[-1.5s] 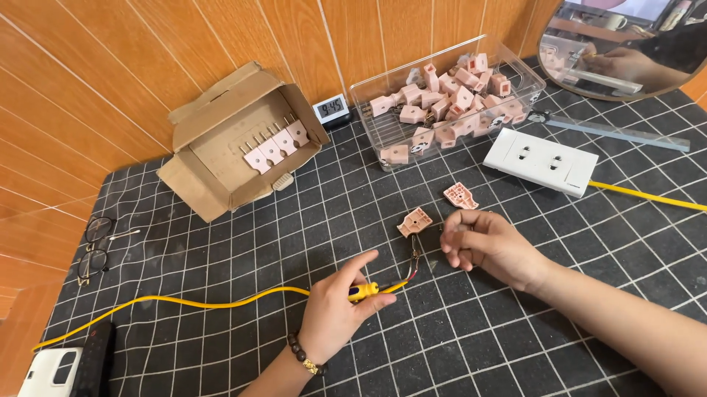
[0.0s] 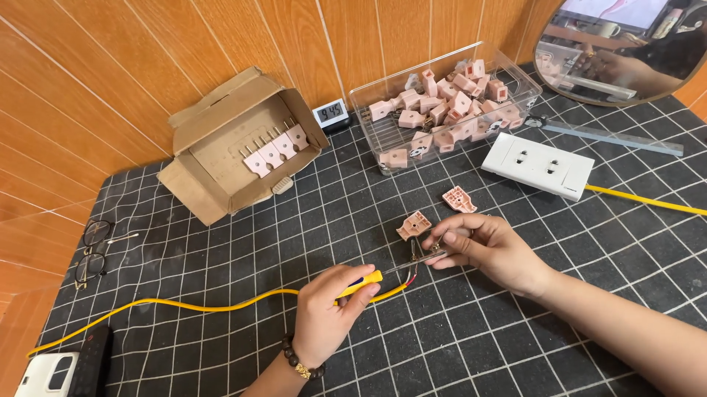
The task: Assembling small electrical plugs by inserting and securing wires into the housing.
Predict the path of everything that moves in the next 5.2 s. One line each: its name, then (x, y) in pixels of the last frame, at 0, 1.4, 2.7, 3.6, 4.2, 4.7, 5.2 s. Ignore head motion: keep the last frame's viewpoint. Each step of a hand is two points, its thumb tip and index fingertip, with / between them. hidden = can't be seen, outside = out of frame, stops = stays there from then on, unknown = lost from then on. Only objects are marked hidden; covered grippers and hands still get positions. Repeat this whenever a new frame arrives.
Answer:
yellow-handled screwdriver: (378, 276) (376, 271) (376, 271) (351, 252) stops
metal plug prong: (435, 247) (441, 242) (440, 243) (444, 233) (445, 235) (436, 248) (430, 262)
left hand: (375, 288)/(372, 269) (365, 279)/(374, 261) (374, 283)/(376, 264) (349, 259)/(347, 245) (379, 288)/(379, 284) (395, 301)/(402, 281) (397, 303)/(406, 286)
right hand: (447, 238)/(429, 236) (446, 248)/(436, 240) (445, 248)/(436, 239) (444, 237)/(437, 231) (446, 238)/(440, 235) (441, 251)/(433, 245) (434, 266)/(427, 260)

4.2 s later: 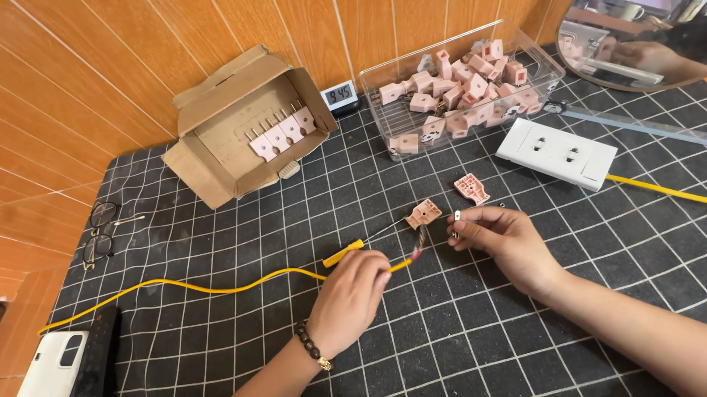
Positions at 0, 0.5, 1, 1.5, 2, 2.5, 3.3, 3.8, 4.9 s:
yellow-handled screwdriver: (359, 244) (359, 244) (359, 244) (359, 244) (359, 244) (362, 246) (372, 267) stops
metal plug prong: (456, 224) (446, 237) (440, 252) (437, 254) (441, 252) (442, 246) (442, 241) stops
left hand: (387, 276)/(386, 273) (403, 290)/(411, 270) (405, 292)/(414, 275) (401, 288)/(409, 271) (399, 285)/(404, 270) (356, 256)/(362, 235) (363, 266)/(369, 260) (356, 263)/(366, 266) (362, 272)/(372, 263)
right hand: (457, 227)/(451, 224) (452, 240)/(443, 234) (445, 256)/(438, 249) (445, 249)/(431, 250) (445, 256)/(432, 256) (446, 251)/(435, 250) stops

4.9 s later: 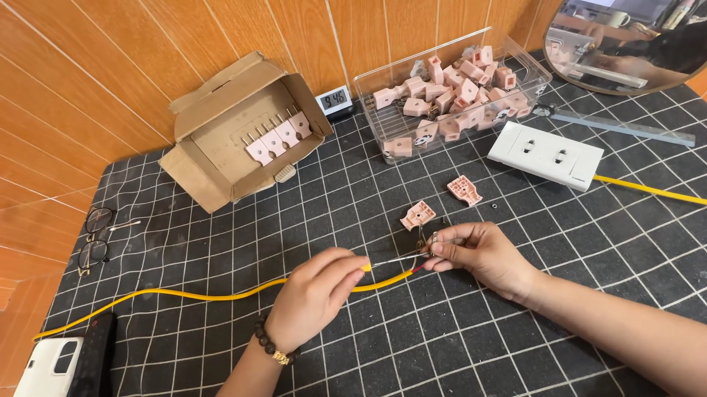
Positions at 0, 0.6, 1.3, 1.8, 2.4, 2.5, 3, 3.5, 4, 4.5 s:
yellow-handled screwdriver: (367, 266) (369, 268) (369, 269) (374, 269) (341, 248) stops
metal plug prong: (431, 244) (430, 244) (428, 247) (429, 246) (429, 245) (429, 245) (391, 209) (402, 213) stops
left hand: (357, 273)/(367, 265) (356, 276)/(364, 253) (362, 277)/(370, 262) (359, 278)/(381, 270) (340, 255)/(343, 240) (355, 261)/(356, 243) (380, 274)/(385, 259) stops
right hand: (435, 251)/(427, 249) (435, 251)/(429, 249) (432, 254)/(424, 251) (432, 252)/(425, 250) (430, 250)/(423, 247) (432, 250)/(424, 248) (454, 225)/(442, 209) (433, 261)/(414, 224) (454, 219)/(447, 196) (461, 211)/(458, 195)

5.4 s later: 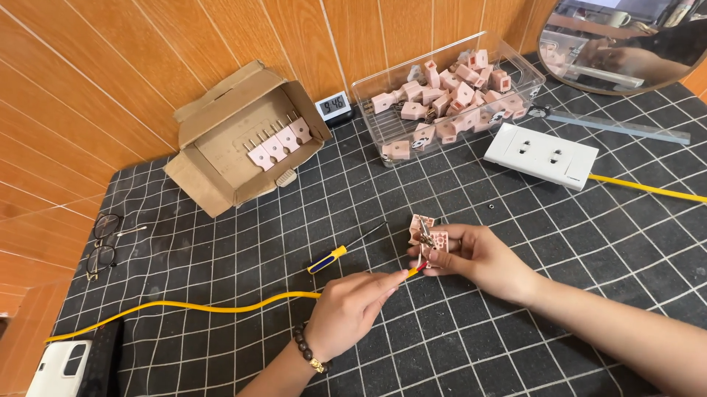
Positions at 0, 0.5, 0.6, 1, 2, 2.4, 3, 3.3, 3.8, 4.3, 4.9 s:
yellow cable with stripped wires: (241, 310) (242, 314) (241, 315) (241, 318) (242, 323) (240, 320) (237, 329) (240, 324) stops
pink plug housing half: (435, 247) (432, 252) (433, 253) (434, 245) (431, 250) (430, 251) (424, 273) stops
left hand: (391, 290)/(407, 271) (388, 288)/(406, 274) (389, 289)/(407, 275) (388, 288)/(407, 274) (389, 291)/(407, 279) (397, 299)/(413, 284) (414, 260)/(416, 246) (416, 249)/(420, 241) (411, 249)/(419, 245) (413, 251)/(418, 246) (417, 256)/(420, 244)
right hand: (429, 258)/(410, 239) (425, 263)/(409, 254) (426, 263)/(411, 254) (428, 258)/(412, 246) (435, 241)/(411, 243) (428, 252)/(409, 247) (418, 261)/(402, 271) (416, 249)/(403, 268) (424, 260)/(406, 274) (420, 268)/(407, 282) (415, 267)/(408, 282)

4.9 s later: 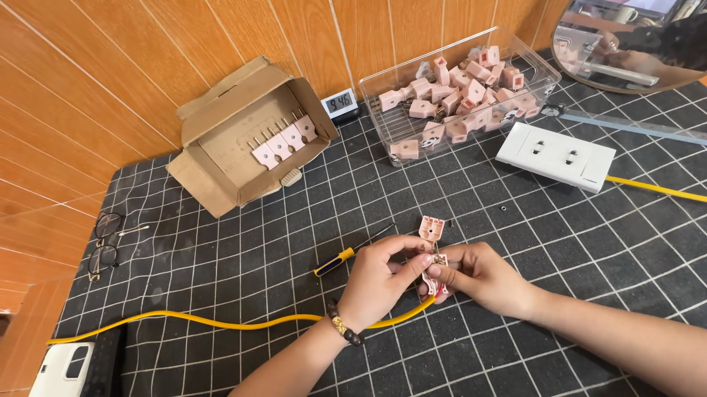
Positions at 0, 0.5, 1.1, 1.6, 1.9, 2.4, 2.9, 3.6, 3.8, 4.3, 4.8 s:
yellow cable with stripped wires: (245, 326) (245, 326) (246, 328) (246, 327) (250, 298) (250, 311) (247, 324) stops
metal plug prong: hidden hidden hidden (442, 258) (460, 227) (454, 231) (434, 276) (442, 250) (444, 247) (444, 245) hidden
pink plug housing half: (436, 275) (438, 275) (437, 277) (438, 276) (450, 242) (448, 248) (430, 291) (438, 267) (440, 264) (439, 262) (446, 269)
pink plug housing half: (431, 229) (431, 229) (431, 229) (431, 229) (431, 229) (431, 229) (431, 229) (410, 245) (401, 250) (398, 264) (438, 266)
left hand: (428, 259)/(432, 247) (429, 258)/(433, 248) (429, 256)/(433, 251) (415, 238)/(427, 238) (421, 266)/(422, 254) (410, 283)/(426, 274) (416, 263)/(430, 233) (405, 263)/(404, 253) (392, 255)/(399, 232) (400, 278)/(406, 251) (444, 292)/(442, 264)
right hand: (426, 271)/(418, 285) (422, 269)/(421, 284) (427, 273)/(419, 285) (427, 275)/(422, 285) (445, 237)/(428, 243) (444, 245)/(426, 247) (423, 298)/(422, 309) (431, 267)/(420, 272) (434, 261)/(422, 270) (432, 259)/(422, 269) (436, 263)/(429, 276)

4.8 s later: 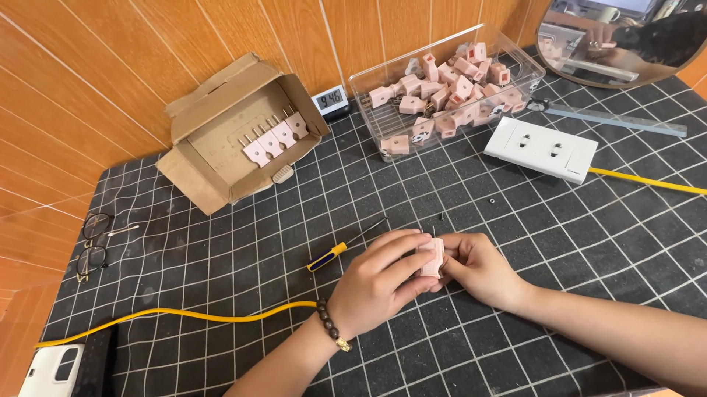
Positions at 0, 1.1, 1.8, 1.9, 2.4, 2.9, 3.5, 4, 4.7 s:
pink plug housing half: (437, 260) (425, 263) (414, 260) (414, 262) (411, 254) (415, 259) (424, 259) (415, 253) (419, 253)
pink plug housing half: (430, 256) (421, 257) (412, 256) (412, 257) (408, 250) (413, 254) (418, 259) (410, 250) (414, 250)
small dark screw: (441, 216) (441, 216) (440, 216) (441, 215) (429, 235) (416, 258) hidden hidden hidden
left hand: (436, 281)/(433, 254) (420, 260)/(408, 234) (409, 243)/(408, 246) (409, 244)/(407, 246) (414, 246)/(409, 248) (412, 247)/(406, 246) (419, 256)/(414, 250) (421, 259)/(411, 242) (422, 264)/(415, 246)
right hand: (428, 255)/(421, 267) (419, 278)/(420, 205) (446, 220)/(445, 215) (445, 218)/(445, 214) (419, 265)/(416, 261) (425, 259)/(425, 257) (425, 261)/(415, 223) (448, 232)/(439, 221) (487, 197)/(491, 198)

